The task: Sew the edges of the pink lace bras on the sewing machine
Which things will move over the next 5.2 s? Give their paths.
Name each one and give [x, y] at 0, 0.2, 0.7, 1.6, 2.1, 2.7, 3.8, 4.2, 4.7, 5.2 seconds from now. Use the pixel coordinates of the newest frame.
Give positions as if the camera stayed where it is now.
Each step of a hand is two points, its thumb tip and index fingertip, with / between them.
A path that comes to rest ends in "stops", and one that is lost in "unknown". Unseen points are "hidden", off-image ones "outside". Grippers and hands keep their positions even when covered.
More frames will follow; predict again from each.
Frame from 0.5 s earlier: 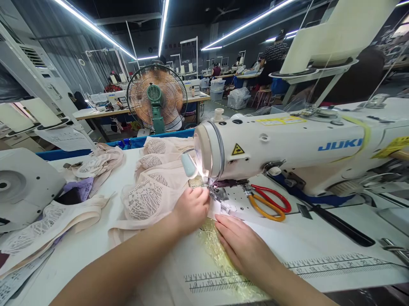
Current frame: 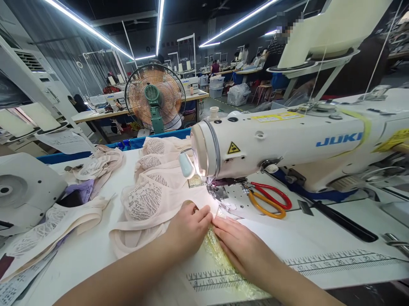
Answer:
pink lace bra: [160, 217] [159, 215] [157, 215] [167, 233] [177, 250] [168, 218] [164, 212] [162, 210] [160, 209] [162, 205]
left hand: [208, 223]/[212, 220] [208, 222]/[212, 217] [203, 212]/[206, 207] unknown

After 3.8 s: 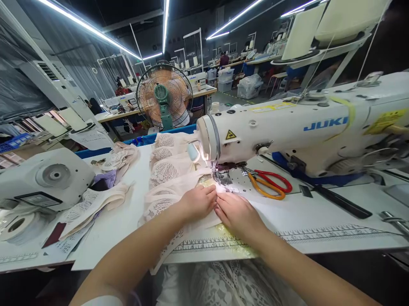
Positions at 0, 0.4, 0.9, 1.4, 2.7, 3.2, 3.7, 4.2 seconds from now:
left hand: [216, 202]/[217, 197] [214, 194]/[212, 189] [214, 197]/[214, 187] [215, 193]/[212, 186] [216, 193]/[214, 185] [217, 193]/[215, 185] [214, 190]/[214, 182] [215, 200]/[220, 195]

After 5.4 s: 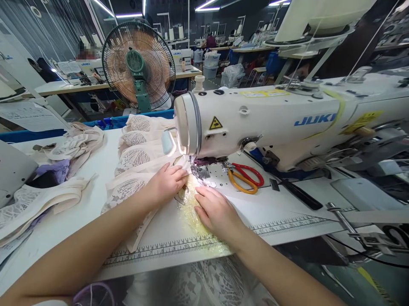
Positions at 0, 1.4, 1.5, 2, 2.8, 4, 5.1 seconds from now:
pink lace bra: [144, 178] [150, 163] [150, 164] [145, 140] stops
pink lace bra: [201, 283] [201, 283] [201, 283] [213, 283] [156, 216] [145, 200] [142, 202]
left hand: [181, 183]/[184, 183] [134, 198]/[132, 181] [134, 198]/[131, 181] outside/[194, 278] [92, 221]/[114, 191] [194, 189]/[191, 181] [181, 197]/[192, 192]
right hand: [199, 205]/[193, 198] [217, 301]/[206, 285] [222, 274]/[214, 260] [240, 281]/[239, 290] [196, 209]/[190, 208] [207, 217]/[199, 207] [198, 214]/[192, 202]

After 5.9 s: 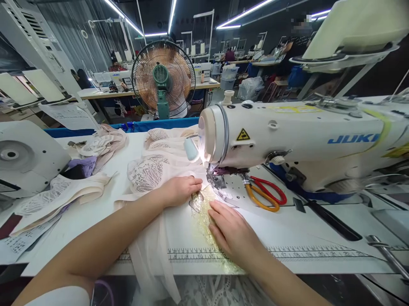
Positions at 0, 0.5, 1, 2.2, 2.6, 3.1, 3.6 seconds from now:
pink lace bra: [160, 200] [159, 204] [159, 209] [152, 208] [146, 215] [158, 205] [161, 198]
left hand: [191, 190]/[202, 187] [177, 188]/[185, 182] [143, 195]/[147, 182] [144, 192]/[141, 194] [145, 194]/[144, 195] [144, 188]/[139, 192] [191, 173]/[193, 169]
right hand: [213, 223]/[208, 212] outside/[156, 255] [185, 260]/[174, 251] [364, 51]/[334, 90] outside/[163, 290] [202, 224]/[206, 224] [186, 230]/[181, 211]

